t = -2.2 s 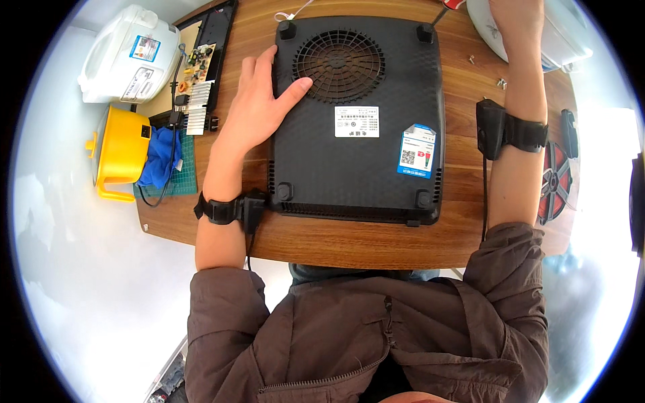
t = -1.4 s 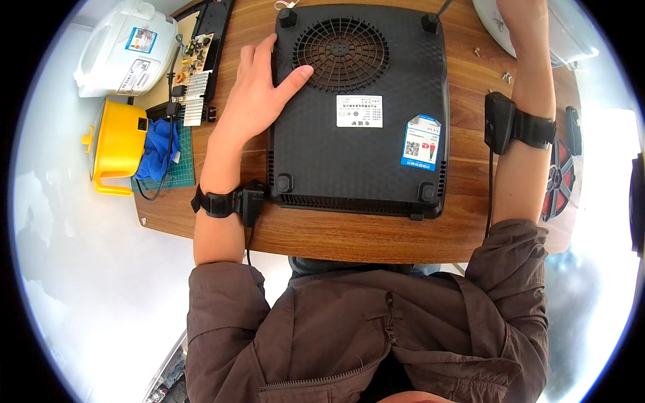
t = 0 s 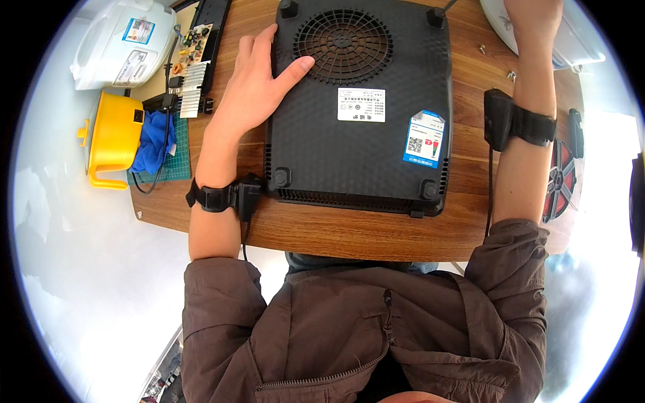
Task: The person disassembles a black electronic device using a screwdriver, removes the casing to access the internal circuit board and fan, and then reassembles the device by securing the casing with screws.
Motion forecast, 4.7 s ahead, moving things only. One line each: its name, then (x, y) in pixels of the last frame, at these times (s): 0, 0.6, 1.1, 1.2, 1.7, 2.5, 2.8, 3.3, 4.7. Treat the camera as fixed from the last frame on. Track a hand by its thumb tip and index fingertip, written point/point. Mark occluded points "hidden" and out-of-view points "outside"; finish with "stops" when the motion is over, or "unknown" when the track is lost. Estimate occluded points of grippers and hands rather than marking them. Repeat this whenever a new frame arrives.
stars-and-stripes screwdriver: (450, 4) (451, 4) (448, 4) (451, 4) (449, 4) (452, 3) (453, 4) (491, 11) outside

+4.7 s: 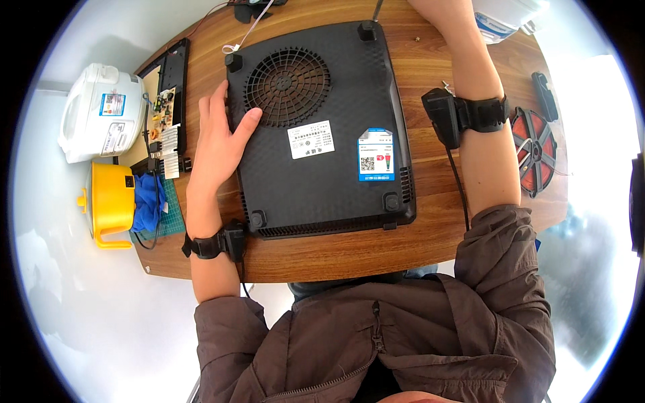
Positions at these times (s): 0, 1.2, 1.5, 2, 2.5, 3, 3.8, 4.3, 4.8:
stars-and-stripes screwdriver: (379, 7) (383, 5) (378, 4) (385, 5) (417, 5) outside (293, 16) (277, 31) (270, 43)
small silver screw: hidden hidden (370, 16) (379, 17) (409, 40) (389, 32) (251, 99) (250, 110) (253, 114)
right hand: outside outside outside outside outside outside outside outside (271, 2)/outside

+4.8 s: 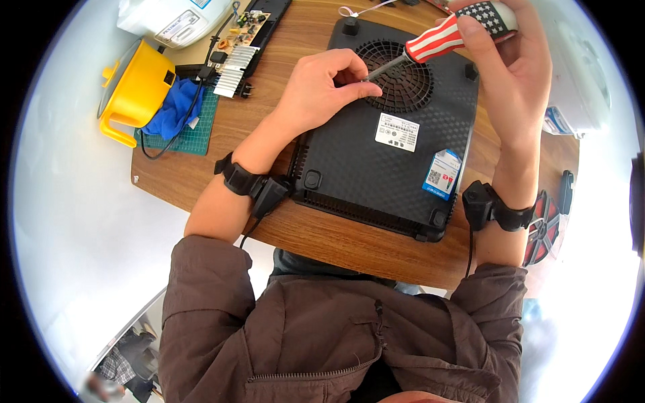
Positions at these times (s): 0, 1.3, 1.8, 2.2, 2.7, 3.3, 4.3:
stars-and-stripes screwdriver: (437, 40) (435, 13) (425, 29) (429, 32) (423, 32) (421, 37) (427, 38)
small silver screw: (365, 81) hidden hidden hidden (398, 66) (402, 69) (410, 71)
left hand: (375, 93)/(359, 82) (392, 69)/(385, 62) (395, 67)/(393, 62) (388, 64)/(395, 58) (384, 63)/(391, 55) (386, 66)/(390, 58) (379, 43)/(384, 45)
right hand: (466, 18)/outside (470, 9)/outside outside outside outside (436, 4)/outside outside

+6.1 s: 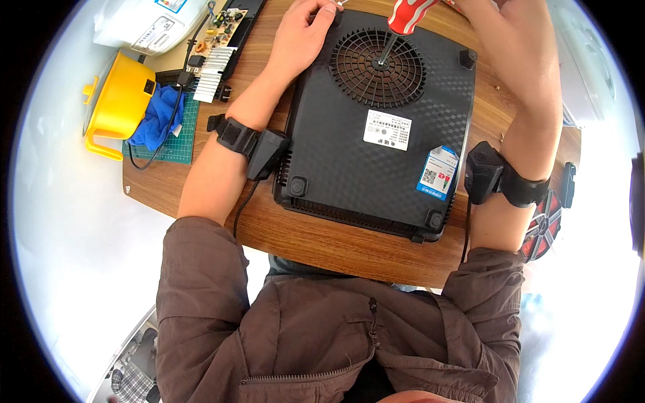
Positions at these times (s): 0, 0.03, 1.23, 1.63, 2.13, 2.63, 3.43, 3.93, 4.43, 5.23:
stars-and-stripes screwdriver: (407, 14) (411, 14) (420, 7) (409, 13) (417, 12) (415, 20) (412, 17) (414, 20) (415, 20) (430, 17)
small silver screw: (380, 63) (383, 63) (404, 63) (393, 62) stops
left hand: (330, 7)/(333, 9) (331, 6)/(335, 8) (358, 61)/(361, 21) (363, 63)/(367, 25) (367, 61)/(368, 23) (367, 63)/(368, 25) (366, 62)/(365, 23) (369, 61)/(365, 21) (370, 62)/(365, 23) (376, 62)/(373, 50)

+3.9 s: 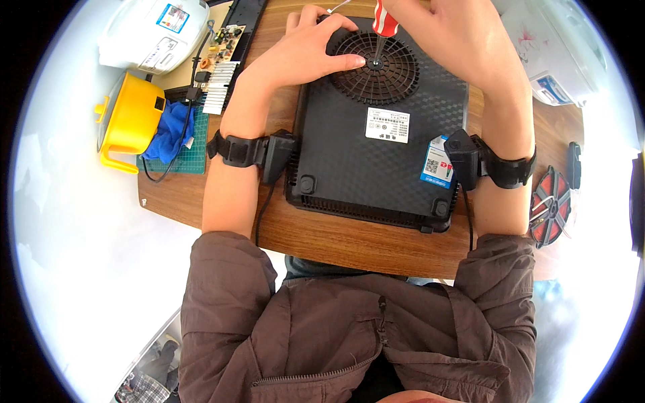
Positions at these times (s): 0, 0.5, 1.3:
left hand: (359, 64)/(351, 27) (361, 64)/(352, 28) (366, 64)/(362, 52)

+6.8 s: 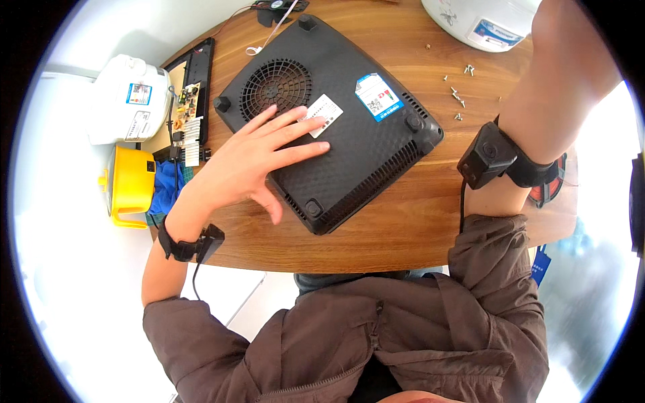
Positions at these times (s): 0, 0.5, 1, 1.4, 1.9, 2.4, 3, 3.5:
black induction cooker: (324, 119) (325, 102) (333, 71) (319, 70) stops
stars-and-stripes screwdriver: hidden hidden hidden (455, 45) (442, 57) (440, 67) (441, 69) (446, 74)
left hand: (280, 218)/(329, 149) (337, 190)/(351, 116) (392, 124)/(368, 61) (392, 107)/(374, 52) unknown

